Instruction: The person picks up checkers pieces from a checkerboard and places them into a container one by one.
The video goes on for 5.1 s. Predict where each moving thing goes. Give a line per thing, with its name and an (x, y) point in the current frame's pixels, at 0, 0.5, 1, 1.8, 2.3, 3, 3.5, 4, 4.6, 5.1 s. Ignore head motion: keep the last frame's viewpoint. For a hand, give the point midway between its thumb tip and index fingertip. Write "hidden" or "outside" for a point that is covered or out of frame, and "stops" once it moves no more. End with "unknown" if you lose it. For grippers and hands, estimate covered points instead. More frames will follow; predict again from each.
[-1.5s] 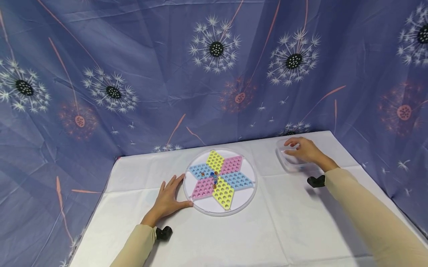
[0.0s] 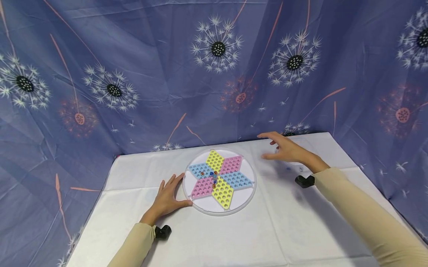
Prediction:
amber marble: (214, 185) (214, 185) (214, 185) (214, 185) (214, 185) (214, 186) (213, 185) (212, 175) (211, 168) (215, 165)
right hand: (264, 146) (253, 152) (236, 160) (216, 177) (216, 186) (217, 188) (216, 187) (215, 175) (214, 168) (218, 165)

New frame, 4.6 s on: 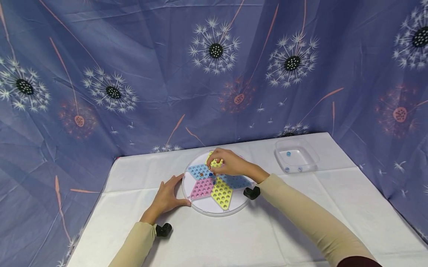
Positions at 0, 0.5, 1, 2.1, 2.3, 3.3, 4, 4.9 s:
amber marble: (210, 168) (213, 166) (232, 154) (287, 144) (287, 144) (283, 152) hidden hidden
right hand: (212, 169) (217, 166) (235, 154) (290, 143) (291, 144) (288, 152) stops

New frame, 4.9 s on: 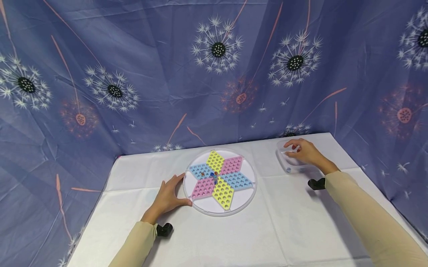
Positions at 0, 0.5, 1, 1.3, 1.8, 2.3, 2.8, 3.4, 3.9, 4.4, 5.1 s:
right hand: (289, 151) (289, 147) (283, 143) (277, 143) (262, 145) (243, 149) (231, 155) (219, 168) (219, 174) stops

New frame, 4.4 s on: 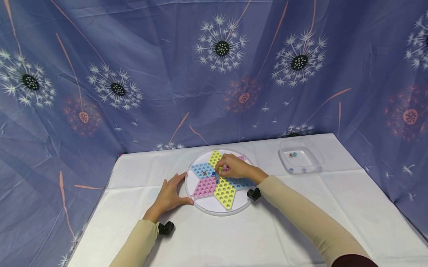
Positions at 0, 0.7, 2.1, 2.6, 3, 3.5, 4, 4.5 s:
red marble: (218, 173) (218, 173) (217, 163) (216, 162) (216, 162) (221, 160) (229, 159) (246, 153)
right hand: (221, 174) (221, 174) (221, 165) (220, 163) (220, 164) (225, 162) (233, 159) (250, 153)

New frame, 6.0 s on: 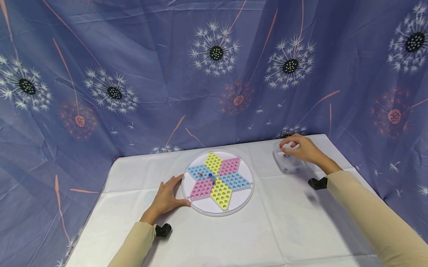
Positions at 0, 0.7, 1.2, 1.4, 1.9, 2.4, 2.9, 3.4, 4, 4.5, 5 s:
red marble: (281, 148) (283, 154) (282, 156) (282, 156) (283, 160) stops
right hand: (285, 148) (287, 154) (286, 157) (286, 157) (284, 153) (285, 153) (286, 153) (286, 148) (283, 146) (279, 147) (272, 148)

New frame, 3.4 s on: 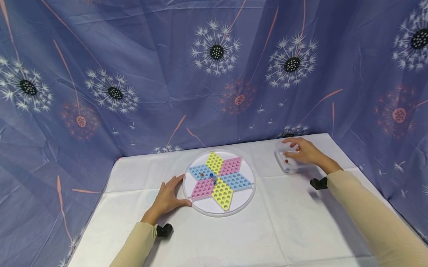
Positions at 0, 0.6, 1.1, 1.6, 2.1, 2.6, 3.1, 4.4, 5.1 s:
right hand: (288, 148) (285, 146) (281, 147) (273, 148) (264, 149) (253, 153) (239, 159) (218, 176) (217, 179)

